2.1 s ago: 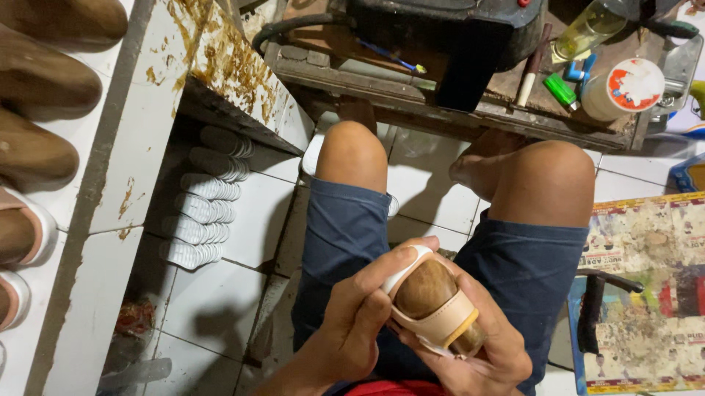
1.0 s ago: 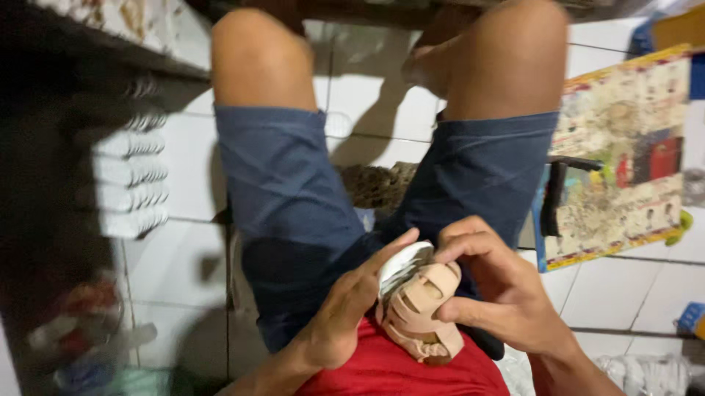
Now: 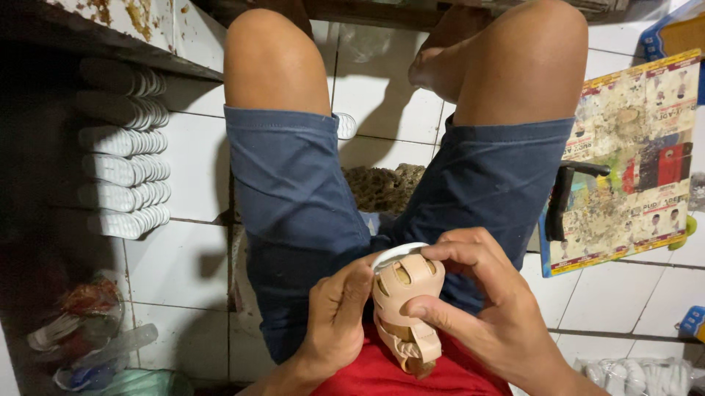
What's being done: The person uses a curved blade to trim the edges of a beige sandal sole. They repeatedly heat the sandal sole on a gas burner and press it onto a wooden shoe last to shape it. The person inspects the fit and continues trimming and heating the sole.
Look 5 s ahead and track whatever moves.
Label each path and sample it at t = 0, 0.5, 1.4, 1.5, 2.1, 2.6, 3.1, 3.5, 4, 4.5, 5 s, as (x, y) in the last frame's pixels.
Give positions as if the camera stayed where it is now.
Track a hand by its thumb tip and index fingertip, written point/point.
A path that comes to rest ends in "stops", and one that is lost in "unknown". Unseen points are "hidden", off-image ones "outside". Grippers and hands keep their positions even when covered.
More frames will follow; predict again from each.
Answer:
beige sandal with white sole on wooden last: (407, 305) (404, 310) (425, 96) (434, 64) (418, 66) (408, 201) (408, 238) (408, 222) (466, 245) (416, 198) (411, 196)
black cobbler's hammer with curved blade end: (564, 185) (564, 185) (564, 185) (564, 185) (564, 185) (564, 185) (564, 185) (564, 185) (570, 174) (561, 190) (550, 214)
left hand: (362, 268)/(394, 257) (383, 307)/(393, 268) (443, 128)/(433, 3) (445, 109)/outside (448, 81)/(438, 18) (382, 196)/(385, 107) (400, 244)/(408, 167) (426, 248)/(406, 159) (508, 327)/(472, 255) (399, 175)/(419, 131) (403, 183)/(423, 146)
right hand: (414, 310)/(427, 257) (409, 315)/(437, 237) (444, 144)/(523, 59) (458, 111)/(531, 27) (457, 99)/(488, 70) (416, 271)/(430, 189) (452, 235)/(447, 184) (462, 239)/(455, 186) (544, 172)/(581, 130) (542, 171)/(494, 162) (484, 209)/(458, 184)

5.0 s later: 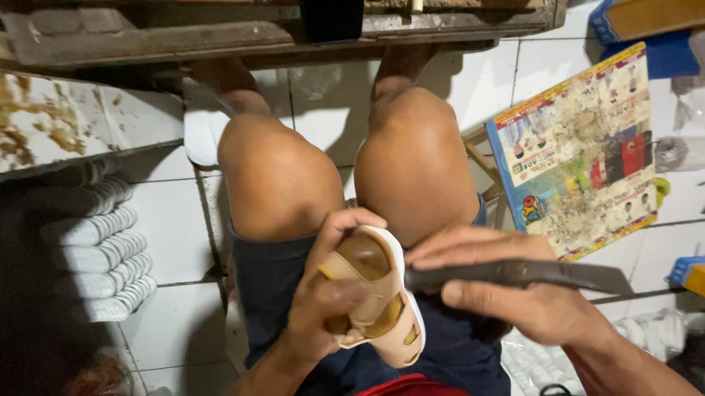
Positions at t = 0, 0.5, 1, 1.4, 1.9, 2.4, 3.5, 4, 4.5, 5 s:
beige sandal with white sole on wooden last: (371, 295) (369, 290) (368, 288) (366, 271) (398, 358) (394, 311) (380, 301) (380, 297) stops
black cobbler's hammer with curved blade end: (512, 276) (520, 316) (514, 318) (512, 320) (526, 282) (516, 251) (526, 333) (525, 347) (527, 328) (521, 300)
left hand: (359, 291)/(377, 228) (352, 282)/(370, 216) (335, 263)/(354, 208) (292, 247)/(322, 203) (421, 391)/(412, 325) (415, 338)/(396, 288) (368, 264)/(387, 258) (362, 258)/(388, 255) (375, 275)/(386, 256) (375, 271)/(384, 249)
right hand: (444, 296)/(417, 270) (455, 320)/(433, 292) (468, 337)/(435, 310) (489, 327)/(448, 290) (497, 302)/(443, 288) (467, 300)/(430, 285) (461, 331)/(437, 303) (469, 346)/(446, 316) (453, 330)/(433, 301) (469, 305)/(443, 282)

